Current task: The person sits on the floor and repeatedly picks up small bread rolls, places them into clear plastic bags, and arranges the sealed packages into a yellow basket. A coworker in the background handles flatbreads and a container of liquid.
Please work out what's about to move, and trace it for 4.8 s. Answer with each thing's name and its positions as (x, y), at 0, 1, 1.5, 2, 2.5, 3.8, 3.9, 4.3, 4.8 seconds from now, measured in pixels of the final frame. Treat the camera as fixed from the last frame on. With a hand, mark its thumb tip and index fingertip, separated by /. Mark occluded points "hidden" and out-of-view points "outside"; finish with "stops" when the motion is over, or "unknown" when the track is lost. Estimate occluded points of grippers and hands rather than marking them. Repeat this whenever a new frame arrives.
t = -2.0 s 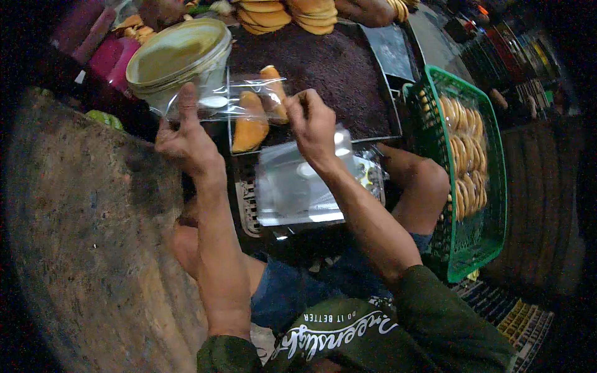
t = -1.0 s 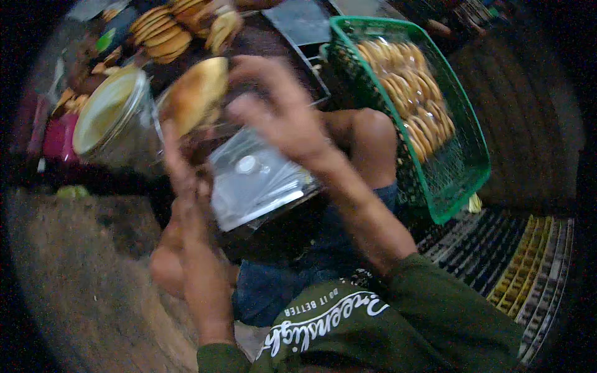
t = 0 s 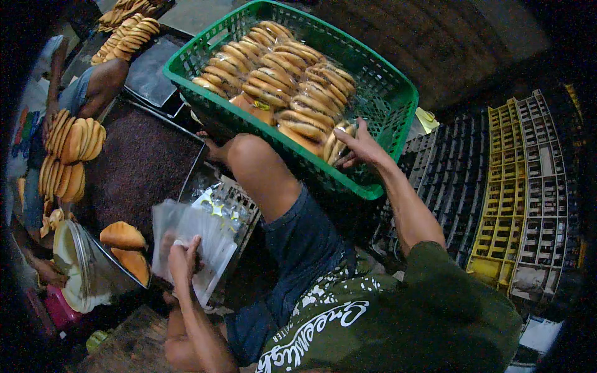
filled bread roll: (340, 143) (356, 154) stops
filled bread roll: (122, 235) (122, 235) (122, 235) (178, 179) (105, 272) (338, 143) stops
filled bread roll: hidden hidden hidden hidden hidden (123, 241) (123, 241) (123, 241) (144, 221)
clear plastic bag: (340, 143) (356, 156) stops
clear plastic bag: (187, 238) (104, 285) (100, 286) (98, 290) (114, 244) (338, 143) stops
clear plastic bag: hidden hidden hidden hidden hidden (150, 263) (133, 251) (104, 298) (96, 308)
left hand: (196, 236)/(193, 253) (109, 292)/(106, 279) (106, 330)/(104, 311) (94, 329)/(89, 301) (106, 286)/(102, 264) (173, 229)/(189, 238) (149, 233)/(188, 230) (95, 275)/(106, 268) (92, 321)/(94, 305)
right hand: (330, 137)/(355, 122) (119, 276)/(129, 267) (145, 254)/(128, 228) (153, 153)/(145, 134) (126, 261)/(118, 251) (155, 237)/(161, 222) (158, 211)/(159, 207) (129, 219)/(146, 231) (147, 191)/(151, 176)

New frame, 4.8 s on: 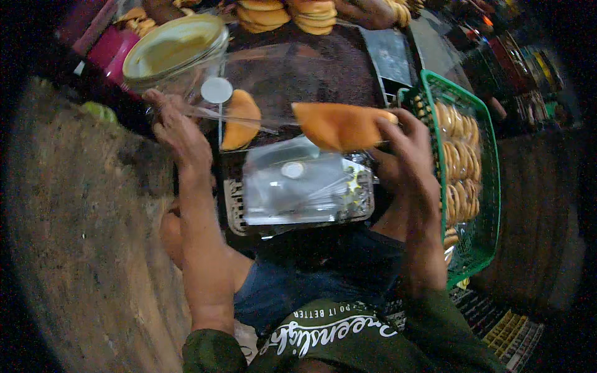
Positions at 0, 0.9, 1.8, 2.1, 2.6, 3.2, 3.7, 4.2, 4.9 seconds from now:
filled bread roll: (343, 126) (383, 126) (470, 254) (496, 214) (482, 188) (474, 168) (485, 172) stops
filled bread roll: hidden hidden (268, 104) (268, 104) (268, 104) (268, 104) (268, 104) (268, 104) (320, 90)
clear plastic bag: (233, 93) (393, 127) (469, 251) (495, 210) (481, 188) (474, 168) (485, 172) stops
clear plastic bag: hidden hidden (293, 167) (290, 163) (296, 166) (291, 171) (348, 115) (356, 137) (231, 67)
left hand: (153, 91)/(167, 87) (325, 128)/(324, 109) (295, 179)/(271, 179) (291, 175)/(272, 179) (299, 179)/(282, 184) (296, 184)/(279, 190) (337, 147)/(317, 167) (265, 92)/(263, 90) (152, 92)/(180, 71)
right hand: (375, 119)/(377, 114) (364, 161)/(394, 118) (478, 250)/(489, 239) (496, 215)/(505, 204) (486, 184)/(489, 179) (473, 166)/(481, 158) (409, 141)/(408, 132) (410, 167)/(407, 166) (348, 95)/(345, 84)

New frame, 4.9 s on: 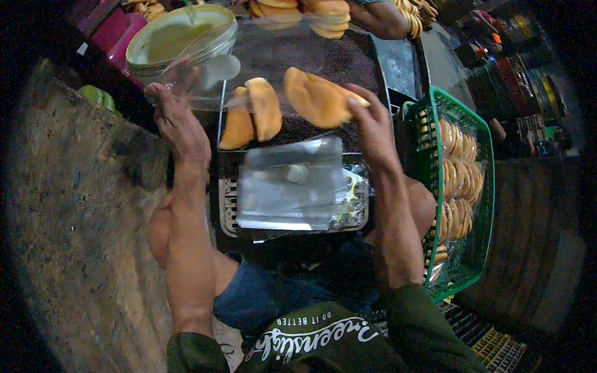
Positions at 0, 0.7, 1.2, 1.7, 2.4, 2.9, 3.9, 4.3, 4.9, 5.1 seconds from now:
filled bread roll: (322, 97) (272, 97) (493, 221) (493, 230) hidden hidden hidden hidden hidden hidden
filled bread roll: hidden hidden hidden hidden hidden (305, 89) (395, 165) (321, 109) (489, 236) (456, 247)
clear plastic bag: (233, 65) (275, 99) (487, 212) (490, 228) hidden hidden hidden hidden hidden hidden
clear plastic bag: hidden hidden (286, 167) (285, 168) (291, 170) (344, 145) (259, 100) (308, 105) (492, 234) (456, 247)
clear plastic bag: hidden hidden hidden hidden hidden hidden hidden hidden (291, 166) (280, 168)
left hand: (149, 87)/(180, 66) (253, 101)/(269, 93) (288, 153)/(271, 165) (297, 189)/(277, 193) (324, 200)/(299, 211) (330, 130)/(334, 137) (182, 86)/(197, 71) (268, 103)/(267, 87) (324, 172)/(299, 175) (300, 181)/(276, 180)
right hand: (350, 104)/(348, 92) (324, 145)/(358, 120) (473, 241)/(487, 225) (484, 239)/(495, 232) (360, 186)/(370, 161) (394, 180)/(379, 182) (423, 147)/(408, 123) (358, 122)/(366, 100) (478, 235)/(503, 231) (468, 241)/(481, 255)

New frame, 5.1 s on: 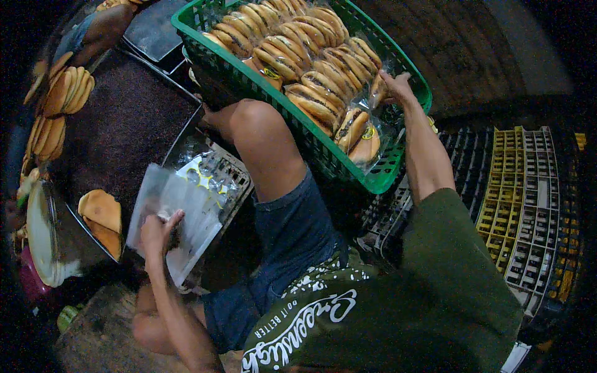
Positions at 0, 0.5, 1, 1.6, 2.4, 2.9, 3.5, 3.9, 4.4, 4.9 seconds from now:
filled bread roll: (100, 209) (100, 209) (100, 209) (158, 154) (101, 189) (148, 152) (382, 98) (382, 98) (382, 98) hidden
clear plastic bag: (170, 207) (150, 197) (120, 204) (91, 219) (102, 188) (146, 145) (382, 98) (382, 98) (382, 98) hidden
clear plastic bag: hidden hidden hidden hidden hidden hidden (167, 207) (168, 198) (150, 225) (161, 217)
left hand: (176, 210)/(167, 228) (157, 207)/(163, 224) (78, 261)/(84, 257) (67, 296)/(68, 265) (89, 235)/(84, 211) (98, 206)/(112, 189) (174, 208)/(164, 223) (174, 198)/(170, 212) (130, 209)/(136, 226) (148, 215)/(155, 232)
right hand: (384, 73)/(412, 72) (176, 159)/(175, 126) (119, 198)/(124, 190) (144, 116)/(136, 100) (101, 227)/(89, 156) (183, 175)/(166, 118) unknown

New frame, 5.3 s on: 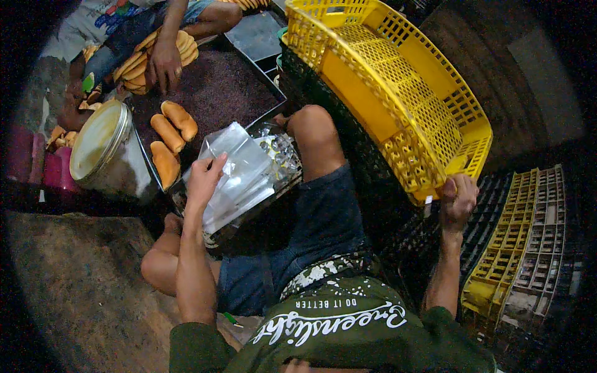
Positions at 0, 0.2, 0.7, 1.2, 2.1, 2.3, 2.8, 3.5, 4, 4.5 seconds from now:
yellow plastic basket: (392, 98) (389, 91) (371, 75) stops
filled bread roll: (180, 120) (180, 120) (180, 120) (180, 120) (170, 132) (167, 134) (347, 5) hidden hidden hidden
filled bread roll: hidden hidden hidden hidden hidden hidden hidden (172, 108) (172, 108) (220, 91)
clear plastic bag: (229, 163) (233, 160) (202, 122) (137, 172) (160, 138) (144, 140) (339, 3) hidden hidden hidden
clear plastic bag: hidden hidden hidden hidden hidden hidden (230, 168) (188, 117) (138, 152) (168, 132)
left hand: (225, 155)/(220, 175) (229, 153)/(224, 174) (177, 147)/(214, 150) (98, 185)/(103, 192) (141, 154)/(149, 144) (156, 139)/(166, 130) (250, 180)/(233, 188) (171, 139)/(193, 136) (104, 172)/(116, 175) (112, 171)/(129, 158)
right hand: (445, 174)/(454, 175) (462, 171)/(468, 126) (238, 109)/(237, 112) (196, 137)/(196, 113) (184, 120)/(182, 105) (182, 149)/(164, 114) (347, 13)/outside (215, 115)/(215, 122) (186, 119)/(198, 100) (271, 67)/(261, 58)

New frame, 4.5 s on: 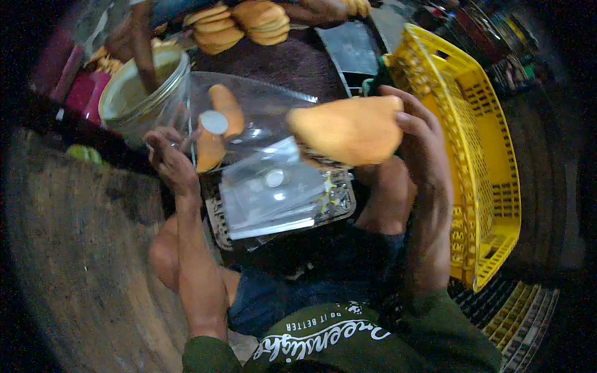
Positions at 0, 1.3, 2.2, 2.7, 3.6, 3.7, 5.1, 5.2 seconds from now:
filled bread roll: (347, 131) (459, 69) hidden hidden hidden hidden hidden hidden
filled bread roll: hidden hidden (243, 98) (243, 98) (250, 114) (235, 116) hidden hidden
clear plastic bag: (233, 117) (453, 67) hidden hidden hidden hidden hidden hidden
clear plastic bag: hidden (285, 172) (201, 123) (194, 129) (246, 115) (233, 117) hidden hidden
clear plastic bag: hidden hidden hidden hidden hidden hidden (258, 119) (272, 123)
left hand: (150, 136)/(175, 125) (297, 189)/(282, 197) (157, 128)/(163, 136) (151, 139)/(156, 128) (206, 130)/(223, 117) (200, 131)/(218, 118) (230, 135)/(256, 148) (214, 130)/(235, 133)
right hand: (390, 114)/(377, 92) (430, 52)/(444, 49) (268, 125)/(285, 106) (263, 107)/(280, 91) (292, 106)/(298, 87) (269, 133)/(279, 101) (300, 127)/(299, 122) (316, 139)/(313, 141)

